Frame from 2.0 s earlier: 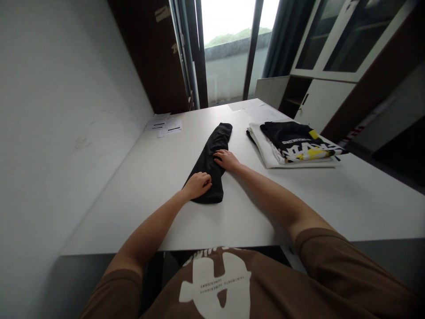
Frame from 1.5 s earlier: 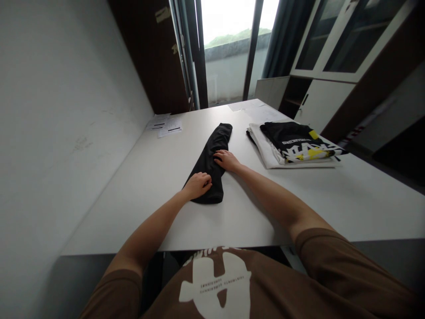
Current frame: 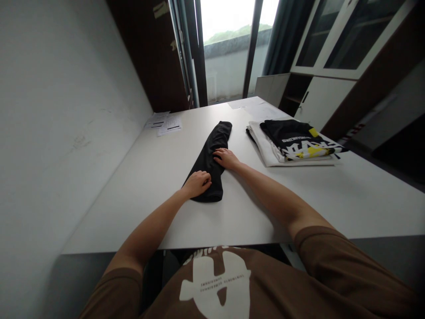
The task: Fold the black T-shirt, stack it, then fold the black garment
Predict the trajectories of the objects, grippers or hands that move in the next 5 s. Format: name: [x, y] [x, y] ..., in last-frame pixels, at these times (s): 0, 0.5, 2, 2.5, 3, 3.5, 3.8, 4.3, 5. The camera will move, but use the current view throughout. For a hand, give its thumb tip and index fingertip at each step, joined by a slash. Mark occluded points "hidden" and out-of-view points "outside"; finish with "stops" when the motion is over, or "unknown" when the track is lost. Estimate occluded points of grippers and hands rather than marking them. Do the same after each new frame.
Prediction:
left hand: [210, 183]/[209, 184] [210, 182]/[209, 184] [209, 183]/[208, 184] [209, 182]/[208, 184] [209, 183]/[209, 184] [210, 183]/[209, 184] [210, 183]/[209, 184] [210, 182]/[208, 184] [202, 177]/[203, 176]

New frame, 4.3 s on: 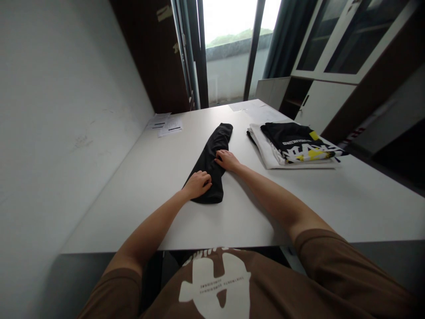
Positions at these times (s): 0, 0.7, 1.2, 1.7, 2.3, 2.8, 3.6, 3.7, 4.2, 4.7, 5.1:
left hand: [210, 184]/[209, 185] [202, 179]/[203, 178] [203, 179]/[206, 175] stops

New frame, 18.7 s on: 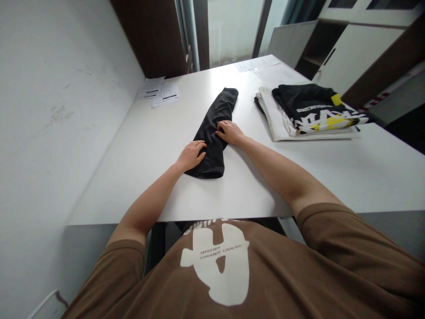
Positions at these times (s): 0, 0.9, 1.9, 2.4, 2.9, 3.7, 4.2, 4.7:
plain black garment: [214, 133] [214, 133] [214, 133] [214, 133] [214, 133] [211, 138] [210, 139] [210, 142]
left hand: [204, 153]/[207, 148] [204, 153]/[208, 148] [204, 154]/[207, 149] [204, 154]/[205, 152] [204, 153]/[206, 151] [220, 176]/[222, 162] [215, 169]/[222, 170] [224, 168]/[217, 173]

